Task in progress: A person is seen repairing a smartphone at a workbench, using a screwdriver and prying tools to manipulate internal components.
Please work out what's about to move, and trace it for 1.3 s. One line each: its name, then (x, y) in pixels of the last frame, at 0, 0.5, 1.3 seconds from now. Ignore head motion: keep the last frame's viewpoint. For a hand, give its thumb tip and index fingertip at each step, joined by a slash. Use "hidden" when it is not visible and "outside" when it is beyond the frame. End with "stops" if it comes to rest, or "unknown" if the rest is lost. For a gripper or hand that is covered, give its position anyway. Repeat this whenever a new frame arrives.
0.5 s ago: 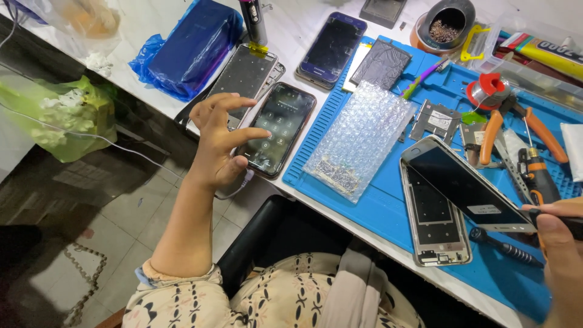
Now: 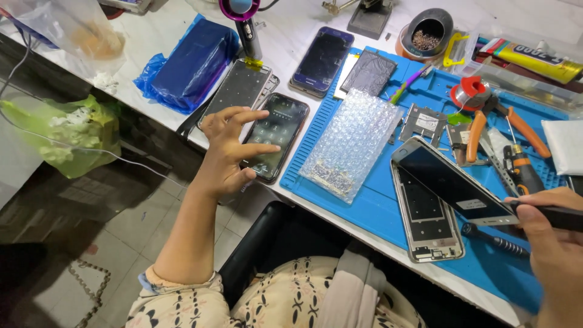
left hand: (255, 173)/(280, 152) (226, 154)/(251, 123) (235, 147)/(256, 133)

